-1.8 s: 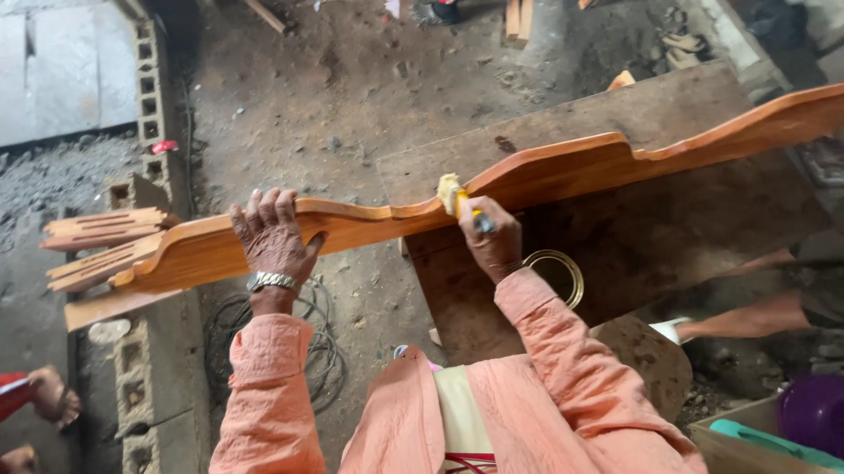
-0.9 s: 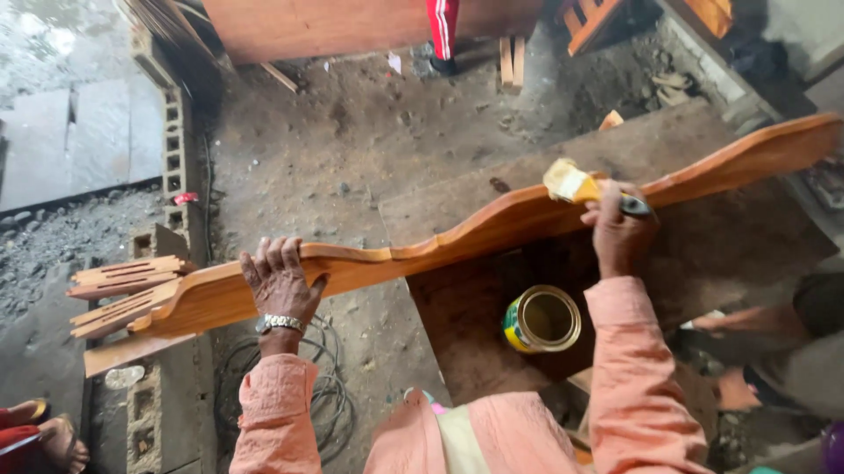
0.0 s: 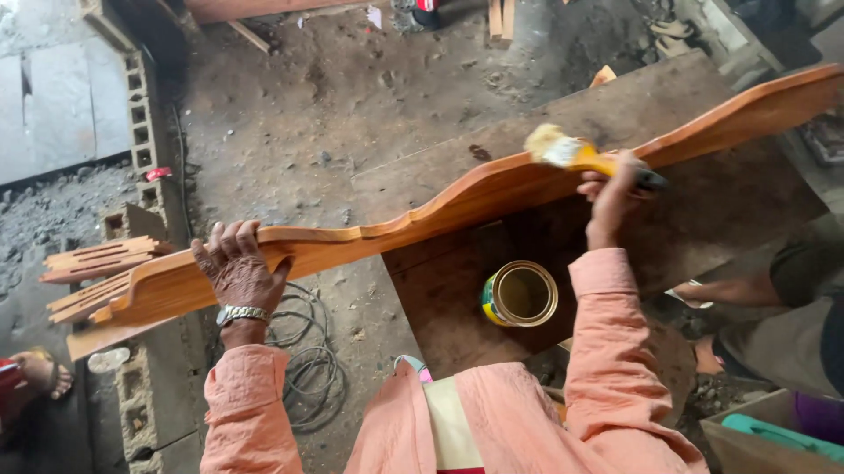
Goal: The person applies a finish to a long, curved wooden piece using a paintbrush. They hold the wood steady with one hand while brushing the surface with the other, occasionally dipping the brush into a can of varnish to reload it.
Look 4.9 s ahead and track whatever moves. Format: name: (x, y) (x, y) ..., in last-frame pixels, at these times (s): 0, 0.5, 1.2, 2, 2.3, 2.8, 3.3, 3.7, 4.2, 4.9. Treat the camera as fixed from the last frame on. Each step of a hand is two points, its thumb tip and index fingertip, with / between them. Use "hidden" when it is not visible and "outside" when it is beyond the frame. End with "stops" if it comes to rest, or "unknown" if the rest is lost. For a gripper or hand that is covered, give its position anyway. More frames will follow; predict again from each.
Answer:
long curved wooden board: (530, 184) (530, 180) (511, 195) (537, 182) (535, 177) (520, 181) (544, 172) (565, 165) stops
yellow-handled paintbrush: (588, 159) (607, 166) (529, 173) (645, 164) (652, 167) (660, 160) (667, 162) (669, 169) (715, 144) (671, 148)
left hand: (289, 268)/(254, 226) (291, 267)/(255, 227) (291, 264)/(255, 227) (292, 261)/(254, 229) (292, 260)/(264, 222) (375, 225)/(343, 211) (499, 164)/(475, 157) (526, 156)/(502, 145) (530, 153)/(512, 150) (530, 151)/(511, 145)
right hand: (624, 153)/(600, 156) (649, 164)/(621, 167) (564, 164)/(550, 168) (675, 169)/(656, 169) (681, 167)/(667, 168) (691, 161)/(674, 161) (691, 166)/(677, 165) (690, 173)/(678, 173) (722, 153)/(718, 155) (698, 148)/(683, 150)

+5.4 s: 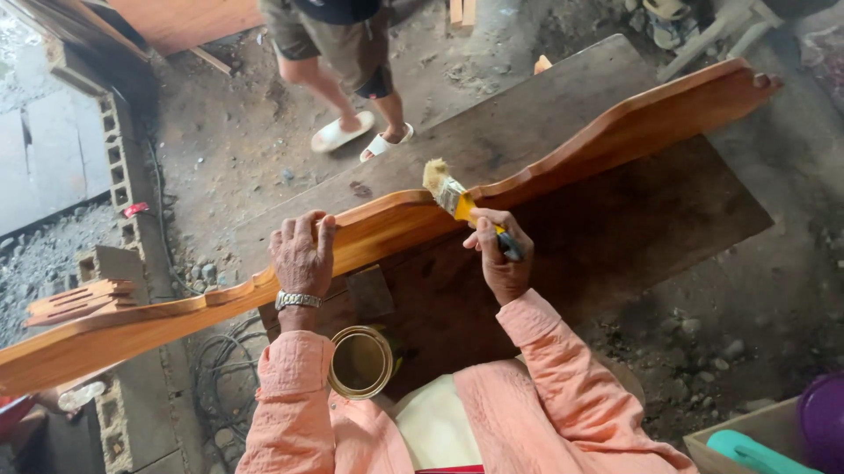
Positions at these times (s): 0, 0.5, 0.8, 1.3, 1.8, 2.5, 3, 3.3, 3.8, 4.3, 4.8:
yellow-handled paintbrush: (464, 207) (543, 171) (515, 200) (558, 197) (571, 170) (554, 183) (574, 174) (710, 101) (650, 134) (828, 82) (760, 150)
right hand: (487, 215)/(476, 213) (540, 182)/(543, 186) (523, 207)/(522, 212) (581, 196)/(573, 196) (580, 173)/(579, 177) (567, 189)/(562, 194) (591, 173)/(583, 187) (752, 101)/(736, 105) (702, 125)/(675, 132) outside (816, 130)/(809, 146)

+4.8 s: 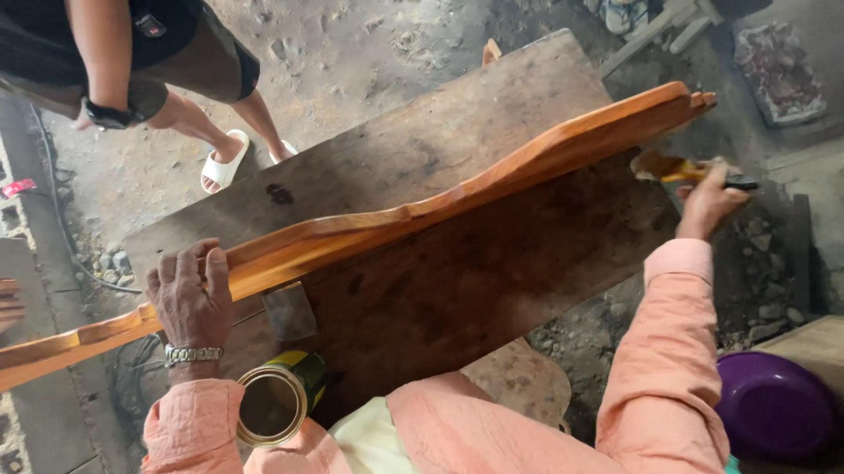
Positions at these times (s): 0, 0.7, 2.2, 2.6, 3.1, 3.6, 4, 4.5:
long curved wooden board: (283, 255) (282, 260) (261, 264) (249, 272) (247, 276) (288, 261) (294, 253) (284, 262)
yellow-handled paintbrush: (686, 172) (744, 112) (460, 206) (448, 221) (382, 242) (368, 250) (364, 257) (196, 331)
left hand: (215, 256)/(215, 247) (222, 258)/(222, 248) (215, 253)/(205, 261) (212, 256)/(199, 256) (189, 285)/(181, 262) (215, 313)/(173, 282) (205, 319)/(164, 287) (191, 327)/(146, 295)
right hand: (736, 160)/(729, 172) (755, 130)/(742, 132) (478, 209)/(474, 227) (455, 225)/(454, 238) (389, 240)/(388, 251) (383, 237)/(385, 250) (378, 252)/(382, 261) (209, 363)/(192, 364)

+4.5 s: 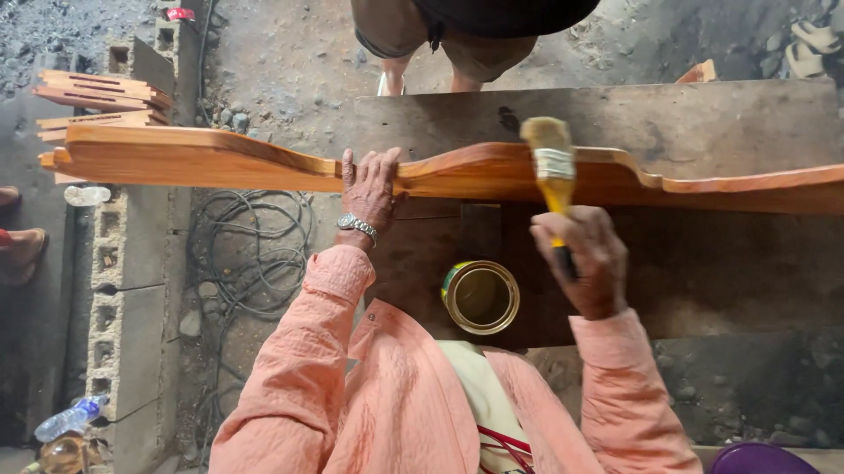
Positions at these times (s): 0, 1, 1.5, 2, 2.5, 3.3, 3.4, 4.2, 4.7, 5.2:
long curved wooden board: (527, 175) (538, 188) (550, 176) (548, 176) (556, 175) (521, 176) (525, 171) (488, 174) (494, 178) (500, 174)
yellow-handled paintbrush: (557, 192) (583, 179) (629, 188) (565, 165) (463, 176) (384, 189) (365, 194) (386, 148) (381, 141) (353, 150)
left hand: (403, 199)/(396, 151) (396, 203)/(386, 158) (395, 200)/(384, 162) (392, 197)/(385, 163) (345, 165)/(341, 161) (199, 164)/(158, 125) stops
right hand: (542, 226)/(540, 219) (657, 189)/(649, 191) (622, 205)/(622, 215) (570, 181)/(561, 185) (478, 188)/(471, 189) (398, 187)/(392, 194) (387, 173)/(379, 184) (391, 110)/(392, 125) (385, 109)/(385, 125) (364, 124)/(367, 143)

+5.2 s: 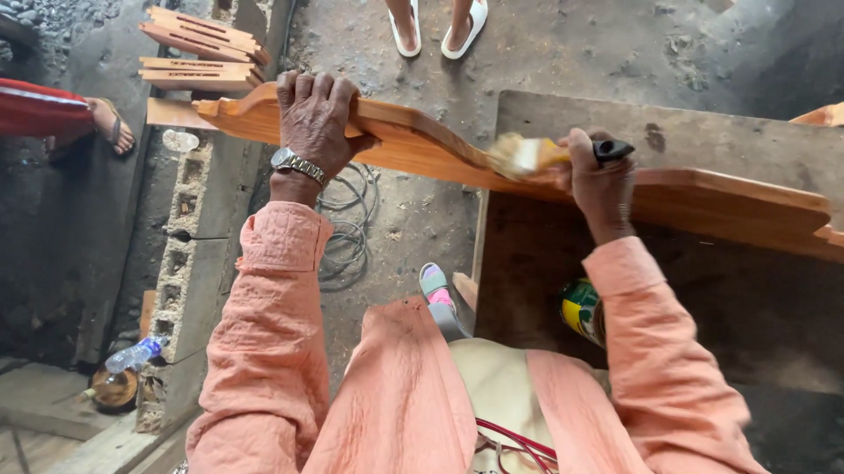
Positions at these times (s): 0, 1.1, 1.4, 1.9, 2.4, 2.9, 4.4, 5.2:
long curved wooden board: (732, 211) (751, 209) (751, 207) (749, 215) (749, 211) (739, 208) (741, 180) (708, 163)
yellow-handled paintbrush: (551, 155) (604, 123) (542, 136) (608, 161) (834, 137) outside outside outside
left hand: (377, 145)/(354, 96) (377, 141)/(354, 95) (378, 141)/(353, 96) (376, 137)/(347, 97) (380, 135)/(344, 94) (375, 133)/(342, 97) (418, 112)/(384, 74) (415, 83)/(378, 61)
right hand: (576, 131)/(569, 151) (616, 84)/(618, 93) (559, 101)/(554, 123) (627, 128)/(620, 149) outside outside (824, 176)/(827, 177) (813, 139)/(803, 152)

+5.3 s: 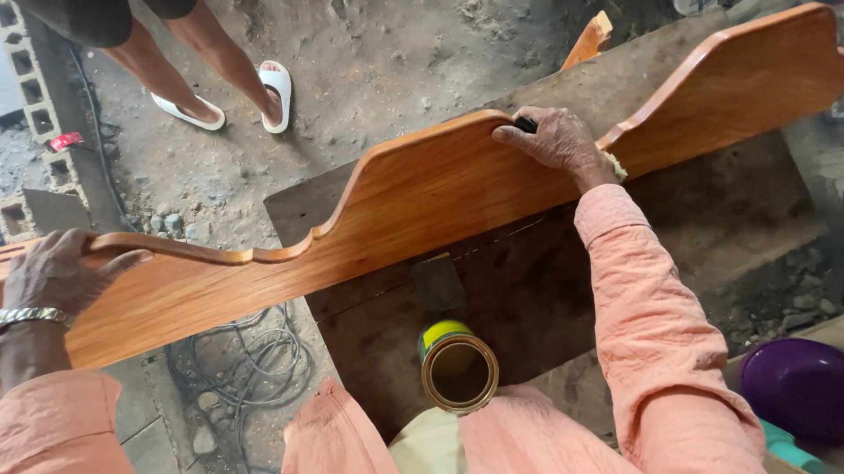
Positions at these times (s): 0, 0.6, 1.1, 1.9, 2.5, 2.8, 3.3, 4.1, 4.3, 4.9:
long curved wooden board: (439, 188) (438, 181) (436, 177) (437, 187) (443, 184) (441, 189) (451, 194) (458, 197) (480, 207) (480, 207)
yellow-handled paintbrush: (557, 138) (545, 129) (539, 125) (547, 134) (571, 120) (664, 220) (631, 242) (590, 171) (463, 184) (748, 150)
left hand: (146, 256)/(98, 254) (184, 252)/(125, 214) (207, 282)/(164, 336) (224, 269)/(227, 286) (227, 271)/(229, 287) (225, 269)/(230, 282) (230, 274)/(233, 286) (249, 302)/(256, 318) (279, 339)/(265, 330) (371, 371)/(364, 360)
right hand: (495, 130)/(516, 134) (479, 116)/(510, 128) (469, 114)/(496, 120) (470, 130)/(501, 141) (480, 108)/(512, 112) (626, 163)/(634, 186) (615, 181)/(611, 208) (661, 117)/(618, 118) (515, 137)/(493, 134) (811, 114)/(801, 106)

